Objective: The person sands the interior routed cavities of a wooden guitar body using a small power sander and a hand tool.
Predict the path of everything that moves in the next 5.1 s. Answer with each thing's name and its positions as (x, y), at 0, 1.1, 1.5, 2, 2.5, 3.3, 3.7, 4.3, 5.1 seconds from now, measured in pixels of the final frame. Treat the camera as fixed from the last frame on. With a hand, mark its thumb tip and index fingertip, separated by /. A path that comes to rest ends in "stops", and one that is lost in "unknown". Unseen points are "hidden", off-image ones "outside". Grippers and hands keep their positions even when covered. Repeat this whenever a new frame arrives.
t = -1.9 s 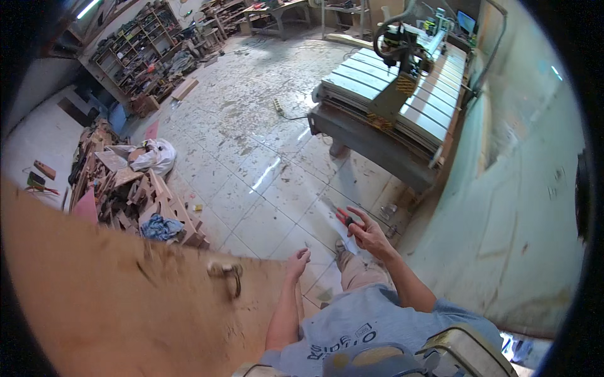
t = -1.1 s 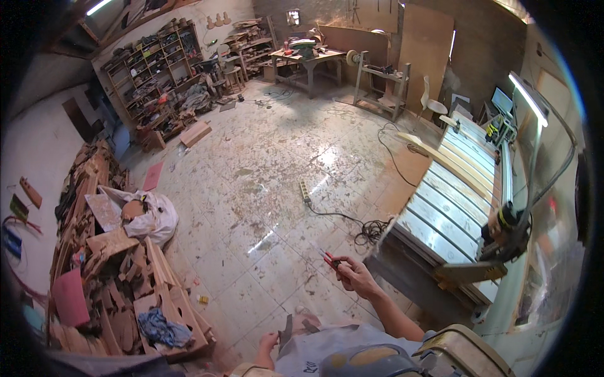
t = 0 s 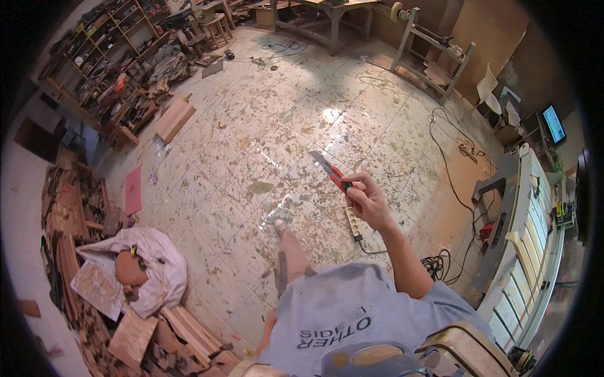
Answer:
red utility knife: (336, 175) (279, 16) (300, 6) outside outside outside outside outside outside
left hand: (281, 307)/(283, 309) (237, 130)/(237, 137) (234, 75)/(232, 82) (278, 5)/(279, 7) outside outside outside stops
right hand: (348, 189)/(344, 180) (281, 20)/(281, 19) (293, 11)/(295, 9) outside/(320, 2) outside outside outside outside outside

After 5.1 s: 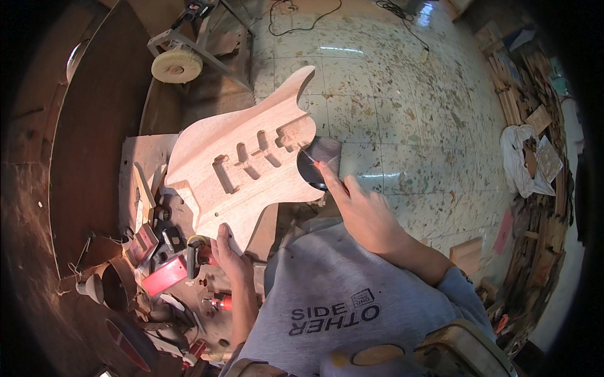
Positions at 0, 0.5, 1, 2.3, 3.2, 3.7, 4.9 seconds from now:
red utility knife: (317, 164) (315, 159) (321, 156) (332, 157) (330, 157) (350, 148) (350, 140)
right hand: (347, 201)/(327, 163) (345, 197)/(326, 160) (342, 185)/(328, 147) (346, 181)/(334, 151) (347, 177)/(331, 152) (360, 171)/(355, 141) (366, 166)/(359, 130)

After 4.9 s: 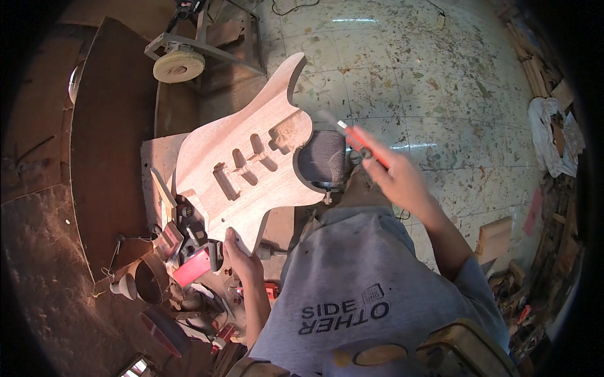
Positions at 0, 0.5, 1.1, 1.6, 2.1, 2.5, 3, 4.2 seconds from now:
red utility knife: (351, 134) (319, 162) (321, 166) (317, 161) (316, 162) (313, 160) (319, 163) (329, 164)
right hand: (371, 161)/(360, 123) (354, 184)/(326, 154) (361, 196)/(323, 168) (355, 188)/(324, 158) (354, 190)/(321, 162) (351, 190)/(320, 160) (347, 190)/(327, 159) (345, 183)/(332, 149)

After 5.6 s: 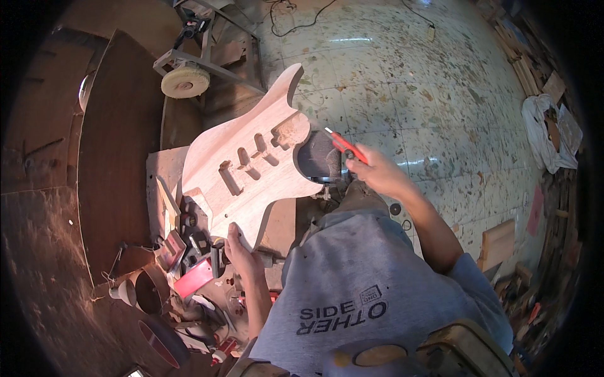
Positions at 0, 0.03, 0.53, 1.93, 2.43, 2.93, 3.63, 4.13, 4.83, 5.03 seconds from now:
red utility knife: (340, 142) (341, 142) (332, 153) (388, 93) (309, 61) (338, 94) (359, 89) (365, 89) (323, 237) (288, 231)
wooden guitar body: (244, 161) (245, 161) (245, 160) (242, 154) (237, 154) (242, 159) (242, 160) (235, 174) stops
left hand: (230, 227)/(235, 222) (230, 227)/(235, 222) (231, 228)/(235, 221) (204, 204)/(211, 202) (268, 192)/(243, 196) (279, 190)/(251, 179) (291, 181)/(283, 195) (281, 186)/(286, 193) (292, 281)/(300, 280) (271, 299)/(273, 308)
right hand: (343, 164)/(346, 163) (345, 162)/(348, 162) (344, 160)/(351, 180) (382, 108)/(377, 103) (312, 79)/(306, 75) (340, 111)/(333, 107) (361, 106)/(355, 104) (366, 108)/(360, 106) (335, 232)/(337, 232) (292, 228)/(296, 228)

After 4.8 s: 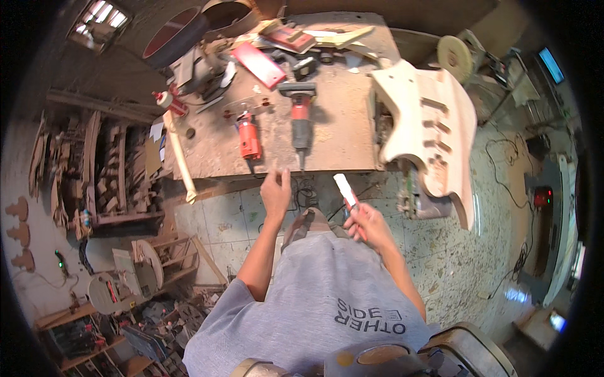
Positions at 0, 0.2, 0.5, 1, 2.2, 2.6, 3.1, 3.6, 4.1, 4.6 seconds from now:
red utility knife: (350, 201) (340, 162) (328, 149) stops
red trim router with clear base: (248, 137) (248, 137) (251, 131) (245, 139) (483, 145) (482, 156) (478, 153) (485, 163) (480, 153) (473, 147)
left hand: (284, 169)/(283, 177) (252, 148)/(238, 150) (266, 135)/(248, 140) (254, 155)/(238, 150) (445, 188)/(451, 171) (400, 159)/(393, 121) (423, 160)/(432, 118) (502, 132)/(504, 129) (462, 147)/(449, 112) (408, 155)/(411, 139)
right hand: (352, 212)/(348, 212) (340, 165)/(338, 168) (335, 172)/(340, 168) (334, 213)/(332, 204) (464, 166)/(474, 133) (460, 171)/(472, 140) (452, 164)/(461, 145) (451, 164)/(461, 146) (454, 162)/(461, 147) (453, 167)/(460, 158)

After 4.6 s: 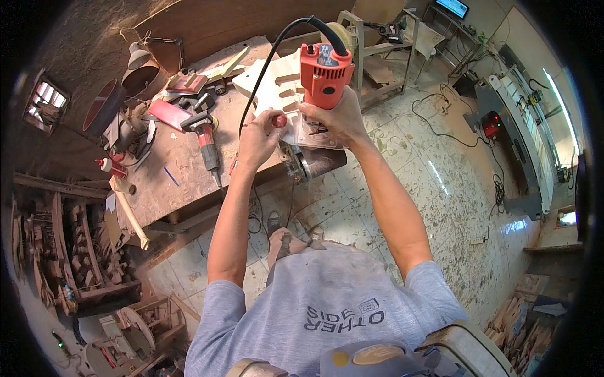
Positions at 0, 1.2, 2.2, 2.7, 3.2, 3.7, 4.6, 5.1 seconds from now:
red trim router with clear base: (325, 87) (331, 95) (326, 77) (322, 72) (314, 73) (312, 73) (301, 70) (303, 73)
left hand: (282, 128)/(279, 115) (284, 134)/(283, 122) (283, 117)/(280, 105) (281, 113)/(278, 101) (277, 114)/(271, 103) (275, 114)/(271, 102) (268, 112)/(263, 100) (267, 115)/(264, 103)
right hand: (301, 108)/(310, 100) (305, 117)/(315, 106) (302, 96)/(310, 86) (298, 92)/(308, 78) (291, 95)/(300, 81) (290, 95)/(298, 79) (281, 93)/(290, 78) (281, 94)/(290, 83)

